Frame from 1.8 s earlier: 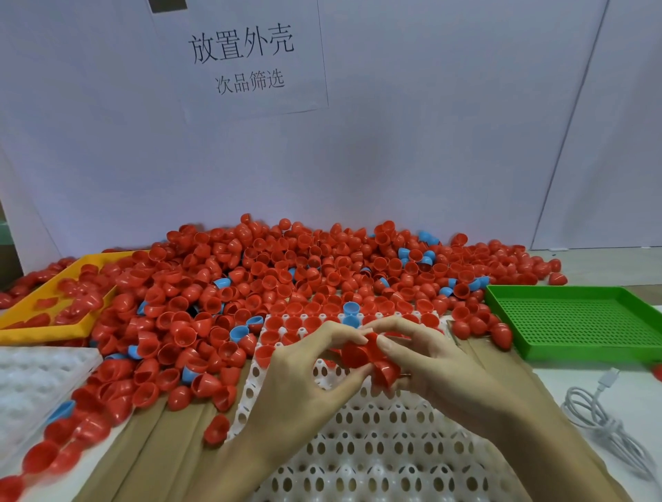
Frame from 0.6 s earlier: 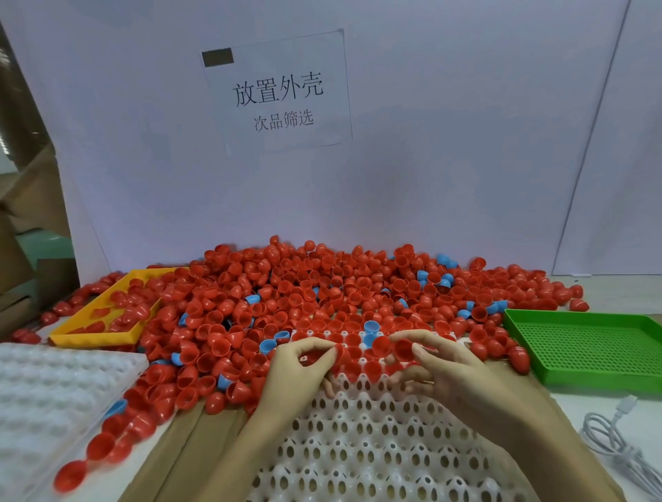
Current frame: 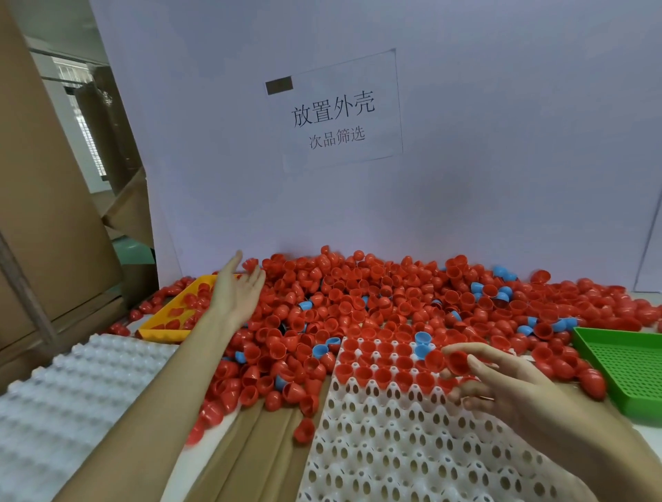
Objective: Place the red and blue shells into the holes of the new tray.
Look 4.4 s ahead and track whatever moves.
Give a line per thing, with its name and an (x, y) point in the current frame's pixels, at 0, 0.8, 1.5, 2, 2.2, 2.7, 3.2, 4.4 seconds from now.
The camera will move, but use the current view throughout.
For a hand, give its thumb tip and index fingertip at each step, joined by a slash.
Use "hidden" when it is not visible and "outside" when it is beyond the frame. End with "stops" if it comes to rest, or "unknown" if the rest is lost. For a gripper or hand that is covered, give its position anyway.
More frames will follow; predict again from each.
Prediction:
red hinged shell: (449, 361) (437, 368) (353, 351) (335, 390) (338, 398) stops
blue hinged shell: (326, 347) (326, 347) (326, 347) (326, 347) (326, 347) (326, 347) (325, 344) (388, 346)
left hand: (250, 257)/(252, 263) (431, 377)/(428, 350) (357, 350)/(361, 347) (337, 396)/(338, 391) (340, 401)/(341, 396) (313, 341)/(323, 330) (320, 352)/(320, 354) (388, 359)/(387, 364)
right hand: (464, 361)/(441, 351) (457, 370)/(438, 363) (468, 364)/(448, 351) (473, 365)/(455, 355) (474, 366)/(455, 355) (473, 363)/(454, 348) (470, 364)/(451, 351) (434, 404)/(429, 355)

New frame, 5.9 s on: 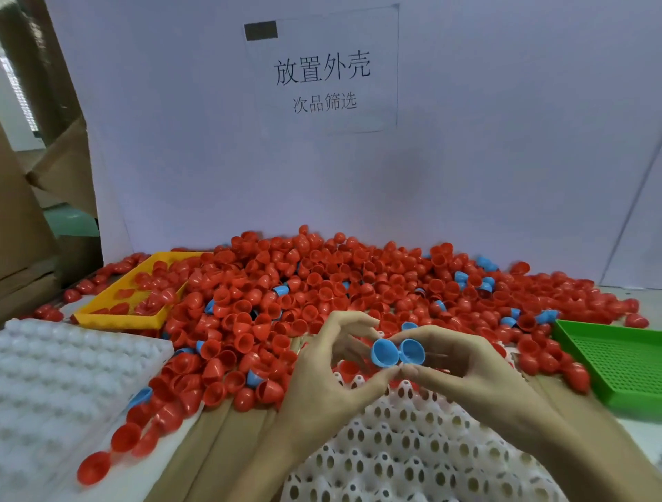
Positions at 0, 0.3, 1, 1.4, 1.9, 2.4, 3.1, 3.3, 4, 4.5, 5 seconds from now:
blue hinged shell: (398, 353) (412, 351) (409, 366) (407, 372) (352, 402) (357, 384) stops
red hinged shell: hidden hidden hidden hidden hidden hidden hidden hidden hidden (403, 336) (422, 349)
left hand: (398, 368)/(374, 320) (396, 361)/(393, 330) (384, 347)/(386, 330) (386, 363)/(389, 353) (345, 399)/(349, 397) (331, 347)/(339, 349) (323, 345)/(322, 331) (318, 342)/(322, 336) (300, 315)/(303, 305) (388, 339)/(395, 335) (425, 358)/(418, 337)
right hand: (400, 369)/(389, 343) (418, 375)/(408, 338) (424, 376)/(423, 381) (415, 388)/(402, 376) (438, 361)/(422, 359) (442, 360)/(424, 361) (445, 333)/(431, 333) (452, 328)/(436, 330) (476, 323)/(462, 321) (444, 354)/(433, 320) (436, 359)/(429, 342)

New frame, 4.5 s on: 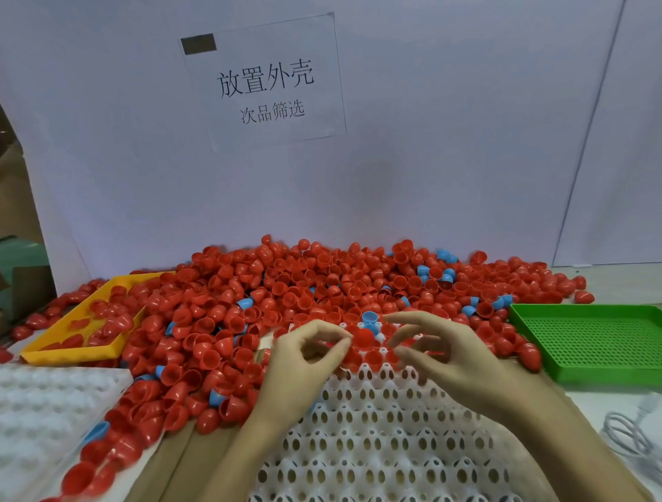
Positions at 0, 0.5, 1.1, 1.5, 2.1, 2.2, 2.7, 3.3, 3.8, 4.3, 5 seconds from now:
red hinged shell: (358, 337) (373, 348) (374, 345) (372, 344) (372, 353) (373, 353) (364, 358) (323, 364) (331, 390) (332, 392) (337, 393)
left hand: (344, 342)/(350, 337) (374, 358)/(370, 337) (369, 358)/(364, 321) (363, 345)/(359, 326) (352, 336)/(375, 359) (353, 337)/(375, 362) (350, 335)/(369, 355) (327, 360)/(334, 355) (339, 381)/(343, 373) (342, 380)/(343, 373) (257, 319)/(276, 297)
right hand: (399, 351)/(385, 318) (387, 357)/(380, 342) (385, 365)/(378, 334) (387, 359)/(379, 334) (396, 343)/(385, 364) (397, 342)/(384, 358) (368, 375)/(367, 349) (396, 349)/(384, 326) (399, 351)/(387, 328) (398, 351)/(386, 331) (399, 349)/(385, 339)

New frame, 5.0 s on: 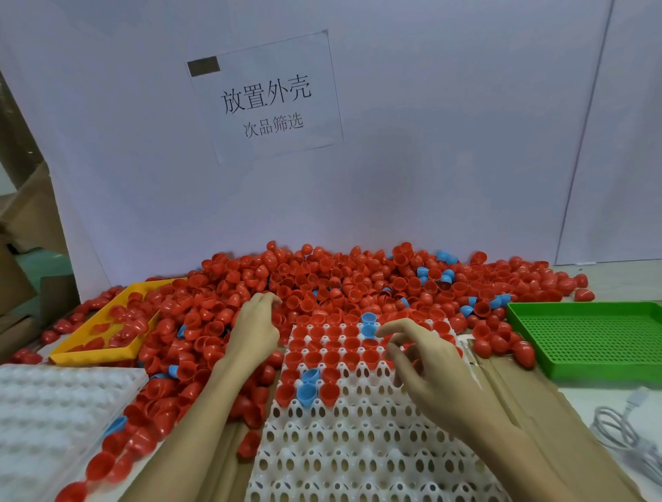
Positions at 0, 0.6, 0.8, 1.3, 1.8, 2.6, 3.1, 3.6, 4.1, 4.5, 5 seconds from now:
red hinged shell: hidden (292, 289) (343, 321) (355, 343) (350, 342) (350, 358) (354, 355) (340, 366) (340, 372) (345, 378) (346, 390)
left hand: (261, 321)/(280, 300) (291, 295)/(293, 282) (334, 327)/(342, 306) (358, 359)/(345, 330) (349, 351)/(338, 339) (338, 343)/(341, 376) (367, 379)/(353, 335) (332, 357)/(349, 344) (349, 374)/(355, 358) (354, 380)/(354, 376) (362, 390)/(364, 379)
right hand: (391, 347)/(378, 337) (394, 344)/(380, 340) (384, 341)/(379, 322) (370, 356)/(365, 328) (374, 350)/(362, 326) (371, 347)/(366, 367) (372, 346)/(364, 358) (354, 377)/(349, 362) (369, 368)/(351, 360) (386, 349)/(370, 330) (395, 343)/(379, 332)

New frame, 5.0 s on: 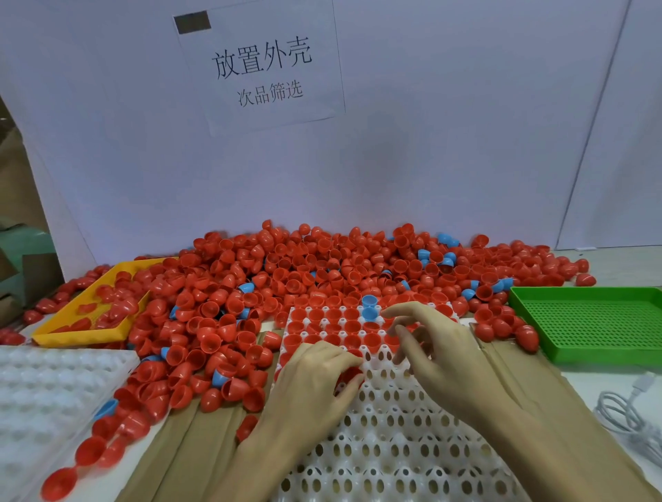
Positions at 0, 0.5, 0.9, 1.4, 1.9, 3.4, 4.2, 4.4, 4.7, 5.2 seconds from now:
red hinged shell: hidden hidden hidden (300, 290) (368, 326) (390, 313) (365, 343) (362, 349) (364, 337) (360, 362)
red shell piece: hidden hidden hidden (299, 283) (355, 319) (228, 302) hidden hidden hidden hidden
left hand: (365, 374)/(366, 363) (258, 308)/(263, 294) (272, 316)/(275, 311) (294, 294)/(297, 287) (351, 324)/(361, 320) (254, 291)/(251, 291) (368, 354)/(365, 330) (376, 359)/(362, 337) (356, 340)/(341, 324) (360, 355)/(364, 347)
right hand: (400, 327)/(384, 315) (406, 326)/(391, 317) (404, 326)/(389, 322) (402, 328)/(386, 324) (371, 347)/(370, 326) (401, 303)/(378, 320) (378, 323)/(363, 361) (382, 333)/(368, 320) (369, 354)/(366, 326) (360, 382)/(363, 311)

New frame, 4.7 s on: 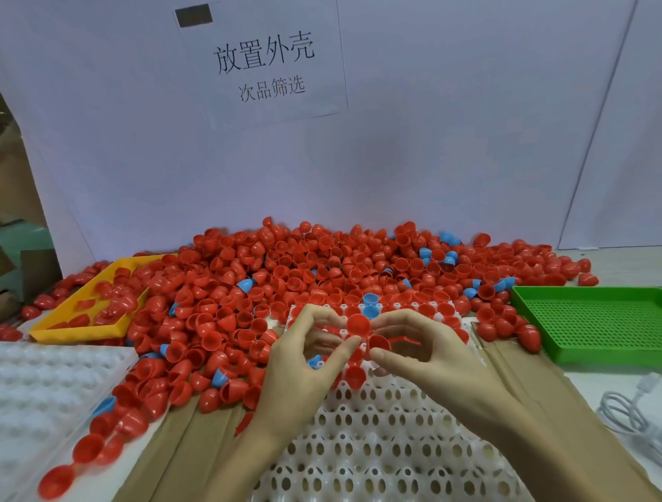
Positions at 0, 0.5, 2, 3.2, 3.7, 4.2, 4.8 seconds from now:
red hinged shell: (367, 335) (363, 360) (374, 371) stops
red hinged shell: hidden hidden (247, 337) (368, 332) (367, 331) (361, 335) (183, 268)
left hand: (358, 338)/(343, 322) (362, 354)/(366, 346) (255, 346)/(262, 330) (364, 352)/(354, 318) (365, 353)/(351, 310) (359, 343)/(357, 334) (214, 263)/(198, 275)
right hand: (371, 352)/(368, 325) (362, 381)/(366, 309) (418, 327)/(407, 313) (382, 345)/(373, 315) (388, 340)/(374, 318) (383, 336)/(372, 315) (394, 335)/(381, 319)

